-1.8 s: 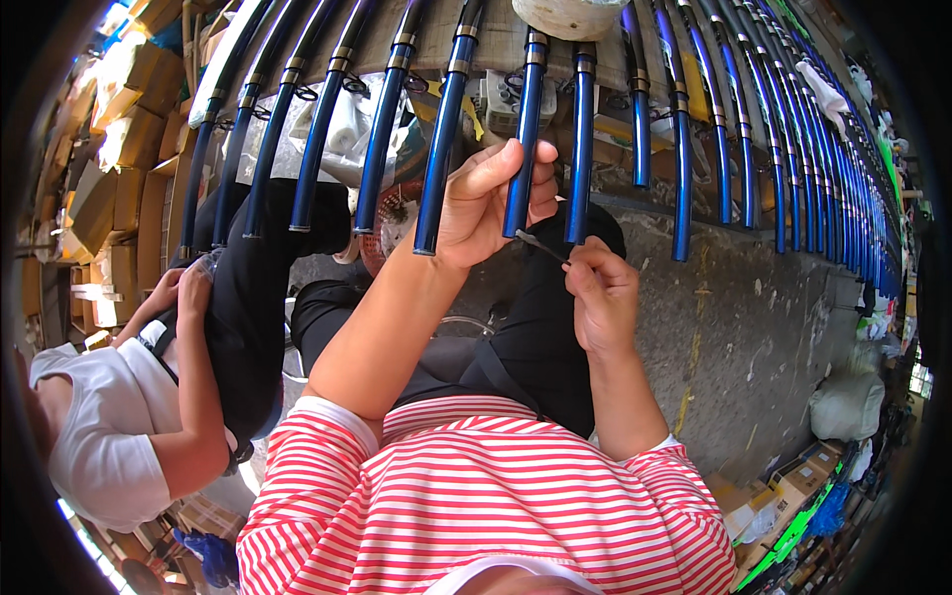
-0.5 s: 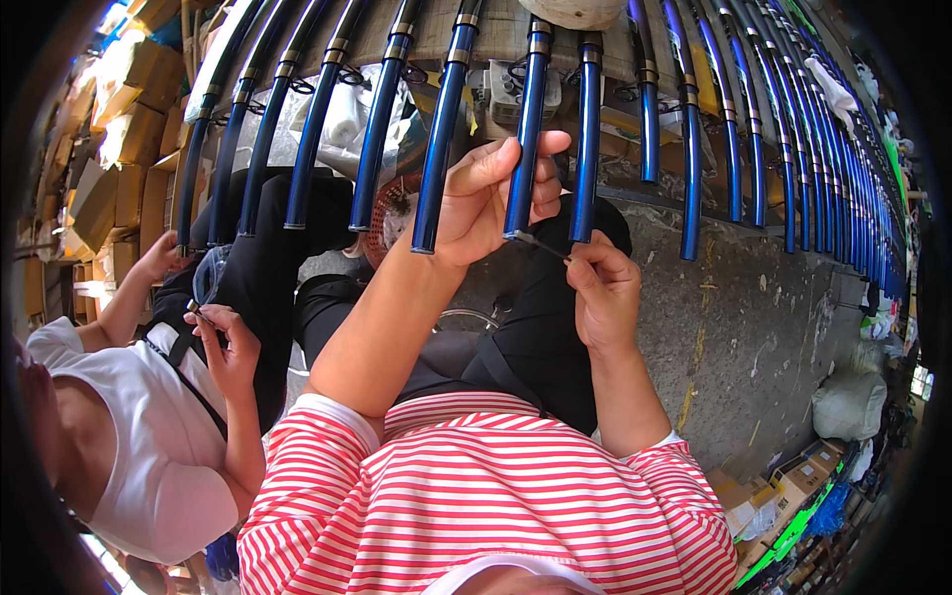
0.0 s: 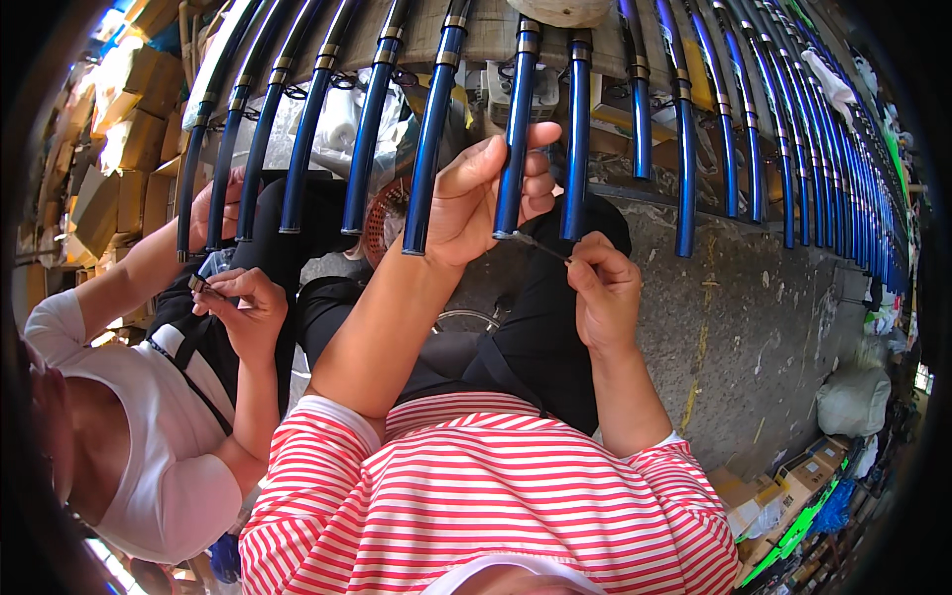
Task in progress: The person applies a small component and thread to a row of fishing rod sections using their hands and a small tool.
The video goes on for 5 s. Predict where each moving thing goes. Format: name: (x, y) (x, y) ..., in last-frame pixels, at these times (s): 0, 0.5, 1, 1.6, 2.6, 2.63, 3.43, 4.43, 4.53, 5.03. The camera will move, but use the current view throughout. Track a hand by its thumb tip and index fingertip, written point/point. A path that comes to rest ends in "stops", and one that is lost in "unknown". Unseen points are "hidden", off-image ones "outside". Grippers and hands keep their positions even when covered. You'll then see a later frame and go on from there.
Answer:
thin metal applicator tool: (543, 247) (584, 250) (578, 250) (580, 252) (590, 247) (592, 246) hidden (856, 115) (852, 116) (874, 171)
plastic-lined white glue cup: (562, 7) (562, 7) (562, 7) (562, 7) (562, 7) (562, 7) outside (847, 148) stops
blue fishing rod section: (525, 74) (525, 46) stops
blue fishing rod section: (580, 79) (583, 80) (581, 82) (579, 82) (577, 72) (578, 71) (577, 42) stops
left hand: (489, 138)/(553, 130) (546, 135)/(596, 155) (540, 143)/(597, 145) (545, 148)/(603, 141) (537, 145)/(598, 133) (539, 145)/(598, 134) (475, 253)/(489, 253) (514, 300)/(520, 295) (514, 300)/(520, 295) (571, 249)/(574, 245)
right hand: (565, 267)/(571, 267) (602, 270)/(605, 269) (597, 268)/(599, 268) (596, 269)/(601, 265) (605, 274)/(609, 271) (607, 274)/(611, 272) (554, 18)/outside (837, 150)/(854, 134) (835, 152)/(851, 140) (888, 190)/(886, 198)

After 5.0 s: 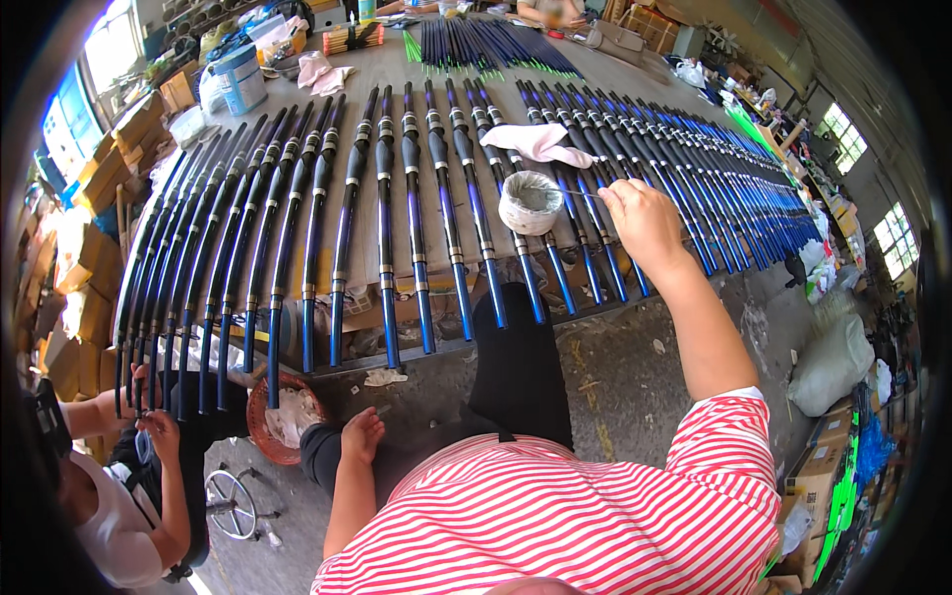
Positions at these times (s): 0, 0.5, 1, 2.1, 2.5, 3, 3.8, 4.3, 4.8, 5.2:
thin metal applicator tool: (573, 192) (568, 205) (575, 208) (379, 422) (354, 402) (332, 392) (318, 388) stops
blue fishing rod section: (256, 268) (256, 268) (256, 268) (256, 268) (256, 268) (255, 295) (245, 300) stops
left hand: (365, 413)/(372, 409) (372, 416)/(378, 412) (368, 411)/(375, 408) (298, 427)/(304, 420) (298, 387)/(302, 372) (252, 331)/(273, 327) stops
right hand: (603, 192)/(616, 201) (587, 208)/(597, 207) (594, 208)/(601, 229) (403, 415)/(400, 422) (374, 395)/(371, 397) (351, 389)/(355, 396) stops

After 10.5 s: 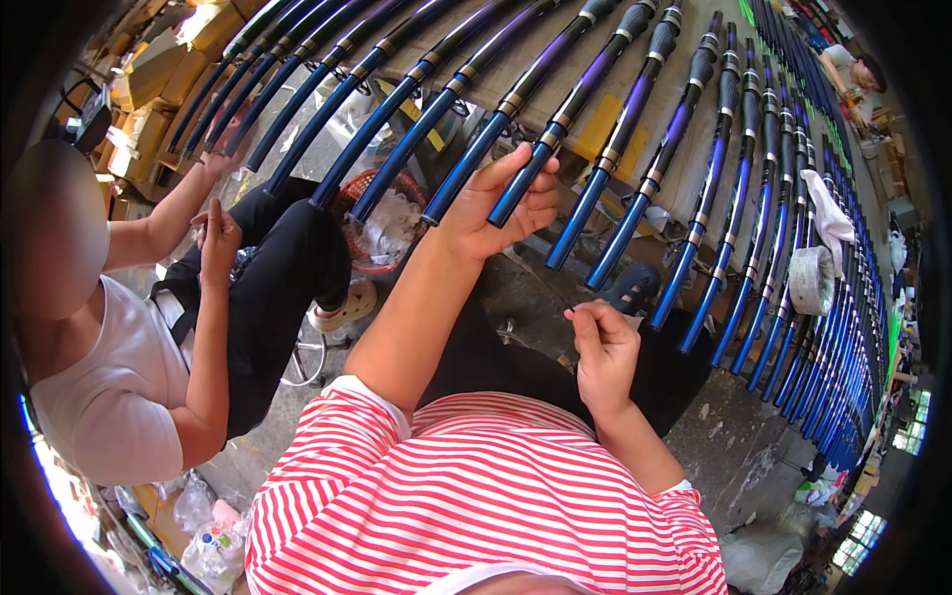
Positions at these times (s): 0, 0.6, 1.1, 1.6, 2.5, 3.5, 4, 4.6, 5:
thin metal applicator tool: (544, 290) (528, 279) (530, 281) (544, 291) (570, 309) (568, 301) (568, 300) (564, 300) (598, 316)
left hand: (516, 141)/(552, 166) (503, 161)/(546, 181) (510, 160)/(561, 172) (504, 159)/(560, 170) (551, 184)/(587, 212) (556, 187)/(602, 205) (557, 186)/(604, 204) (552, 184)/(599, 199) (574, 199)/(608, 229)

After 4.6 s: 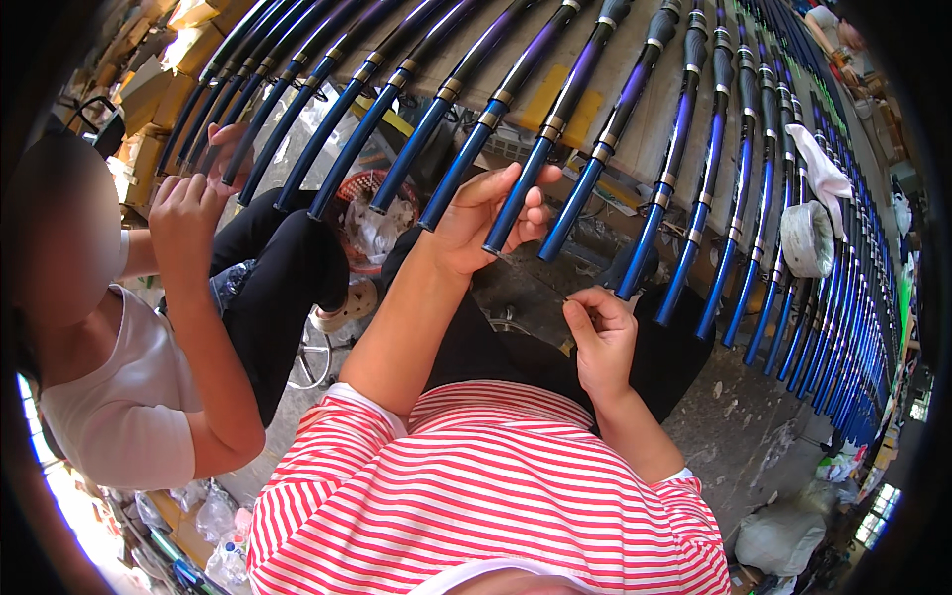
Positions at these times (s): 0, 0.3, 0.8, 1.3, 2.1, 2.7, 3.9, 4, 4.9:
thin metal applicator tool: (537, 280) (574, 293) (573, 284) (573, 284) (575, 282) (601, 311) (617, 309) stops
left hand: (504, 162)/(556, 171) (534, 174)/(573, 202) (555, 176)/(597, 199) (558, 178)/(603, 192) (555, 174)/(603, 189) (553, 179)/(600, 188) (618, 212)/(658, 228) stops
right hand: (566, 307)/(569, 303) (599, 318)/(597, 319) (598, 309)/(594, 314) (596, 308)/(596, 310) (597, 311)/(601, 303) (621, 332)/(619, 330) (634, 328)/(632, 329) stops

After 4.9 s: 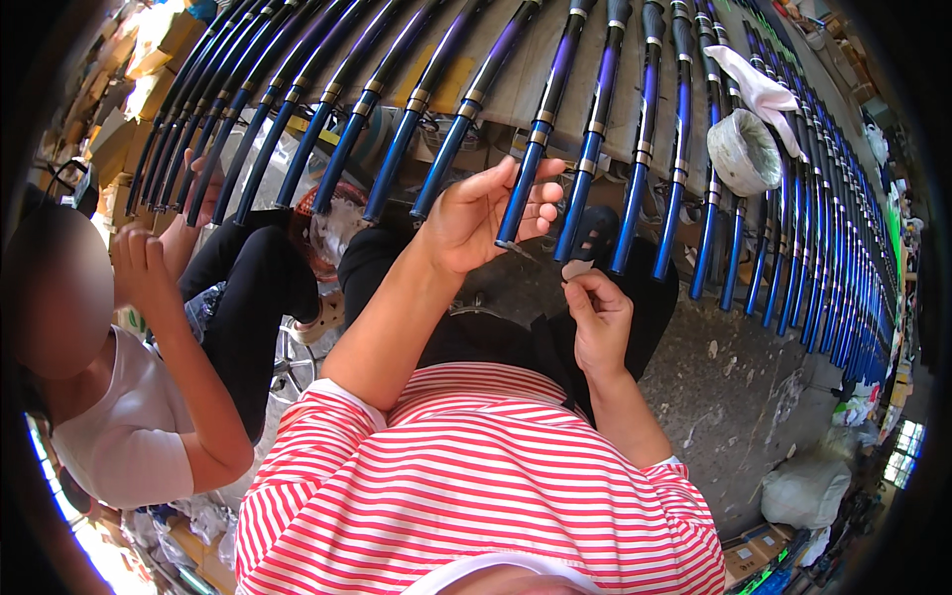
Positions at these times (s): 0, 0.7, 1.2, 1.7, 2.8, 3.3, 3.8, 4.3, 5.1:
thin metal applicator tool: (541, 265) (580, 278) (579, 277) (579, 278) (783, 290) (777, 191) (779, 184) (729, 225) (627, 299)
blue fishing rod section: (592, 147) (592, 147) (589, 145) (588, 145) (572, 132) stops
left hand: (509, 160)/(557, 165) (550, 180)/(592, 205) (554, 184)/(596, 196) (553, 188)/(599, 194) (544, 235)/(558, 250) (551, 257)/(565, 268) (576, 257)/(591, 263) (563, 236)/(584, 246) (603, 191)/(634, 203)
right hand: (566, 286)/(568, 288) (597, 295)/(595, 298) (594, 294)/(595, 294) (593, 299)/(597, 295) (795, 306)/(792, 311) (804, 224)/(809, 231) (789, 208)/(790, 208) (772, 330)/(753, 331) (654, 313)/(647, 314)

